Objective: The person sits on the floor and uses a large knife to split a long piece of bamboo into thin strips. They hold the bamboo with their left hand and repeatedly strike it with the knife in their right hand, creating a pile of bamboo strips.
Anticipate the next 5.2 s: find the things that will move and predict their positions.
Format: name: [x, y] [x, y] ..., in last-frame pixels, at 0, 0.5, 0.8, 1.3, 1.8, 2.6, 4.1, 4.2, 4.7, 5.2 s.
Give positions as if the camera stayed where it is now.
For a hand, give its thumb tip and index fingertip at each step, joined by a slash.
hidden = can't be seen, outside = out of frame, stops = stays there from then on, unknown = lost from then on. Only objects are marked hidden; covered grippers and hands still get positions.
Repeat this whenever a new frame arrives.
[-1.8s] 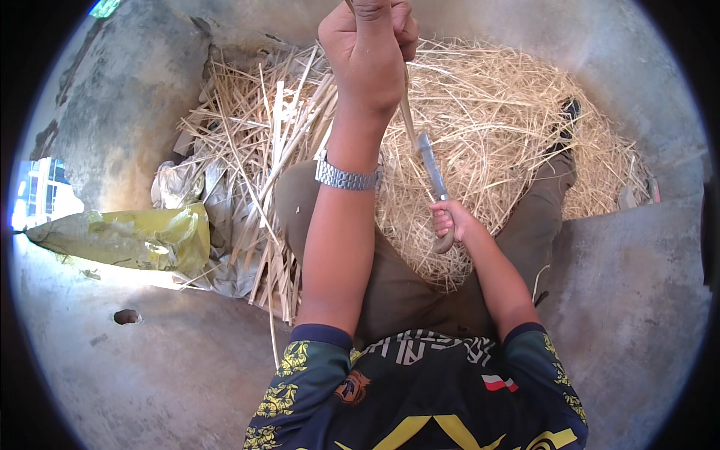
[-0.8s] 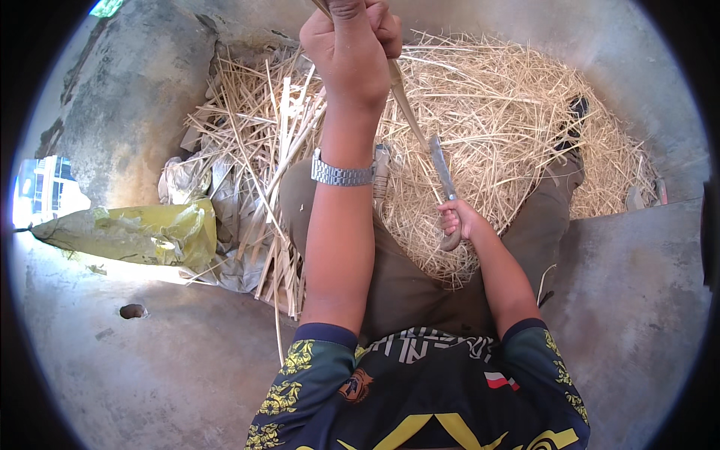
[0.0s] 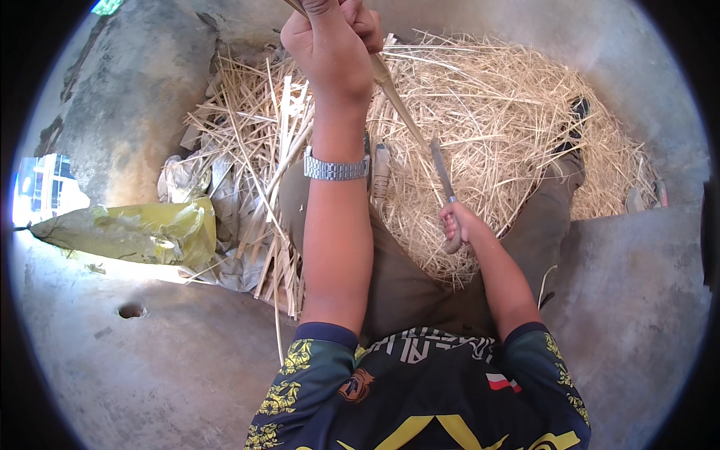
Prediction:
large steel knife: [444, 180] [512, 133] [443, 183] [461, 129] [472, 114] [442, 143] [418, 178] [416, 176] [442, 175] [416, 181]
long bamboo strip: [389, 90] [386, 95] [379, 91] [375, 87] [381, 84] [407, 94] [387, 117] [373, 122] [441, 116] [425, 110]
left hand: outside/[337, 25] outside/[341, 22] outside/[328, 39] outside/[333, 31] outside/[304, 5] outside/[319, 16] [145, 2]/[251, 14] [103, 55]/[220, 40] [202, 29]/[316, 37] outside/[288, 20]
right hand: [441, 213]/[449, 217] [458, 177]/[460, 189] [448, 218]/[449, 221] [457, 177]/[463, 189] [437, 193]/[448, 211] [452, 212]/[459, 221] [435, 243]/[444, 253] [435, 246]/[444, 256] [435, 247]/[443, 259] [428, 253]/[435, 261]

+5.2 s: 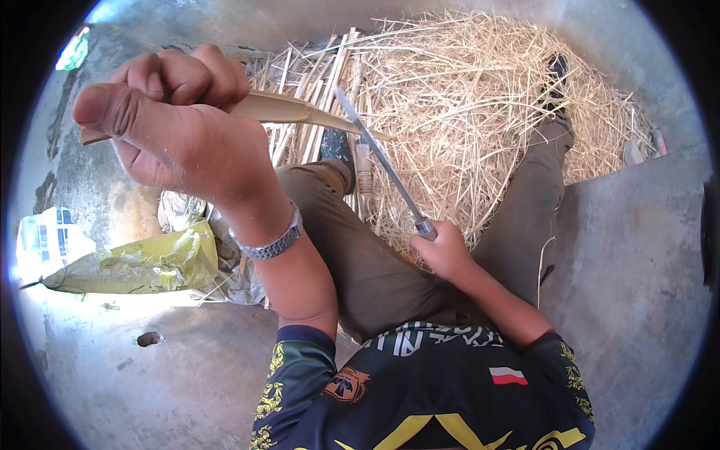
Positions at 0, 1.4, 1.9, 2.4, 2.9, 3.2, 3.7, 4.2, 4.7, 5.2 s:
large steel knife: [389, 170] [383, 152] [416, 118] [424, 81] [453, 73] [401, 168] [412, 168] [479, 70] [401, 111] [400, 130]
long bamboo strip: [309, 115] [271, 94] [246, 105] [251, 99] [241, 112] [253, 111] [244, 111] [262, 105] [257, 110] [264, 100]
left hand: [71, 105]/[168, 83] [131, 17]/[194, 32] [102, 75]/[156, 75] [118, 44]/[184, 46] [111, 62]/[173, 60] [127, 48]/[192, 47] [123, 47]/[188, 46] [139, 34]/[199, 35] [128, 63]/[181, 58] [133, 47]/[195, 49]
right hand: [413, 241]/[422, 249] [405, 190]/[414, 200] [419, 215]/[435, 211] [415, 177]/[429, 193] [416, 168]/[429, 187] [421, 202]/[428, 210] [424, 195]/[427, 203] [407, 136]/[416, 151] [420, 170]/[424, 177] [418, 178]/[424, 186]

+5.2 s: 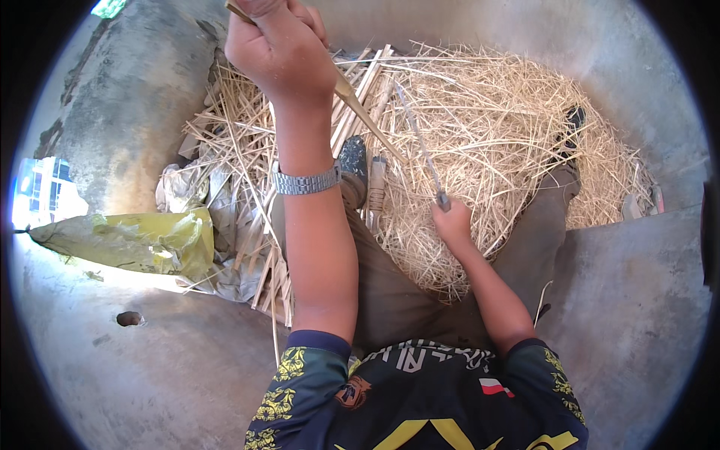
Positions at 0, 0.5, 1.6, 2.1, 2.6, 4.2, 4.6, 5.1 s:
large steel knife: [425, 155] [428, 191] [436, 177] [440, 141] [423, 192] [422, 195] [419, 155] [425, 190]
long bamboo strip: [350, 98] [353, 96] [340, 100] [312, 105] [294, 121] [314, 113] [317, 113] [330, 105]
left hand: outside/[285, 19] outside/[283, 23] [218, 1]/[271, 32] [148, 59]/[217, 58] [121, 106]/[187, 95] [147, 66]/[213, 74] [150, 61]/[214, 74] [163, 40]/[230, 60]
right hand: [434, 205]/[438, 213] [435, 226]/[440, 232] [434, 209]/[437, 216] [432, 201]/[436, 211] [430, 225]/[433, 231] [435, 229]/[438, 235] [432, 206]/[440, 217] [426, 228]/[433, 231]

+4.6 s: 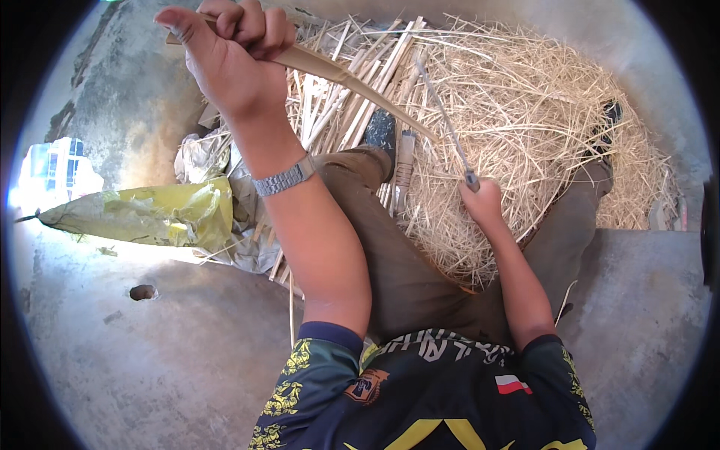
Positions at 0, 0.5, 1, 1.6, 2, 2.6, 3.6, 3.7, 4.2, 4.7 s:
large steel knife: [451, 132] [454, 168] [458, 171] [459, 172] [458, 175] [451, 136] [462, 168] [455, 178] [457, 165] [458, 135]
long bamboo strip: [345, 79] [362, 70] [349, 74] [362, 71] [360, 77] [353, 75] [347, 77] [343, 78] [304, 104] [331, 80]
left hand: [147, 30]/[224, 39] [158, 5]/[242, 20] [163, 3]/[240, 22] outside/[259, 4] outside/[239, 10] outside/[245, 22] [144, 19]/[233, 21] [128, 33]/[224, 26] unknown
right hand: [462, 186]/[469, 198] [454, 208]/[460, 212] [455, 194]/[460, 203] [468, 201]/[471, 208] [468, 206]/[471, 211] [463, 191]/[468, 200] [463, 197]/[467, 205] [462, 209]/[466, 216] [463, 200]/[467, 205] [459, 195]/[463, 193]

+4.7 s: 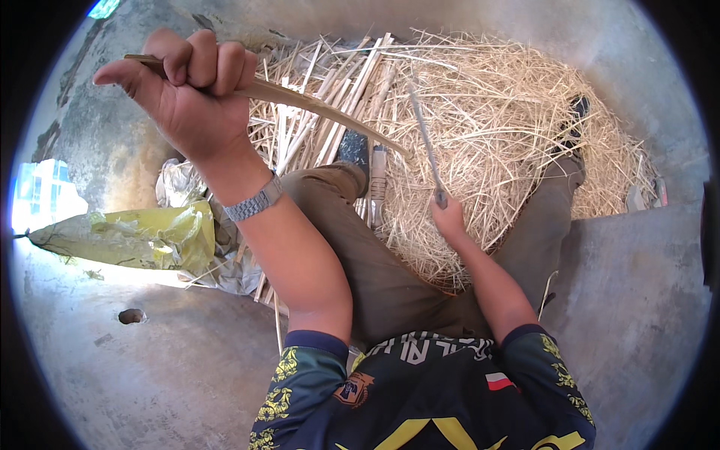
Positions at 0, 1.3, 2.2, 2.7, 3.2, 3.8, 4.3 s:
large steel knife: [428, 146] [434, 127] [429, 196] [416, 170] [427, 170] [451, 103] [505, 126]
long bamboo strip: [302, 101] [308, 92] [302, 100] [285, 110] [262, 114] [326, 85] [326, 86]
left hand: [93, 96]/[173, 85] [91, 83]/[188, 57] [91, 65]/[176, 47] [84, 90]/[160, 63] unknown
right hand: [433, 204]/[437, 202] [437, 183]/[438, 189] [435, 228]/[440, 233] [428, 214]/[435, 220] [434, 213]/[439, 221] [426, 182]/[434, 201] [442, 225]/[446, 235]

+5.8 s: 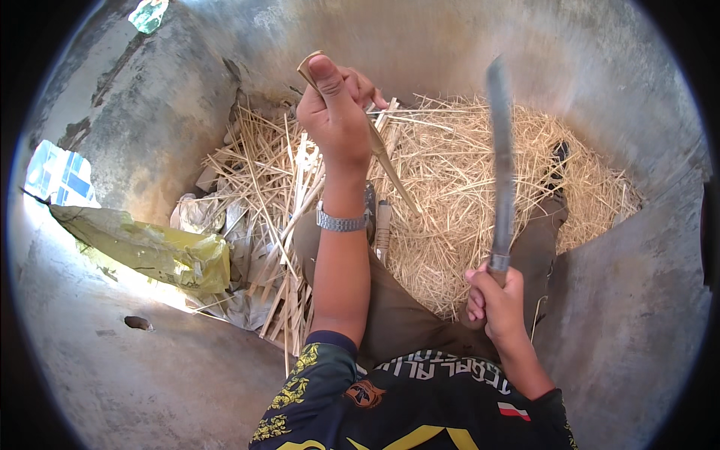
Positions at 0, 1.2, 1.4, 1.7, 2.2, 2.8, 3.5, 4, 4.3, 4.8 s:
large steel knife: [503, 186] [408, 221] [445, 196] [429, 226] [422, 197] [443, 218] [421, 217] [418, 216] [520, 183] [494, 198]
long bamboo strip: [380, 152] [395, 148] [390, 152] [404, 150] [411, 140] [385, 150] [418, 142] [403, 145] [400, 144] [397, 141]
left hand: [313, 65]/[352, 100] [339, 62]/[361, 81] [325, 63]/[354, 84] [347, 64]/[380, 89] [350, 60]/[385, 91] [293, 74]/[342, 92] [331, 59]/[377, 90] [311, 69]/[358, 92] [318, 68]/[361, 81] [336, 62]/[361, 77]
right hand: [466, 273]/[475, 282] [429, 291]/[437, 299] [446, 278]/[455, 287] [435, 288]/[443, 292] [426, 290]/[435, 303] [442, 285]/[455, 290] [435, 281]/[440, 294] [439, 287]/[448, 297] [453, 275]/[459, 287] [442, 285]/[450, 291]

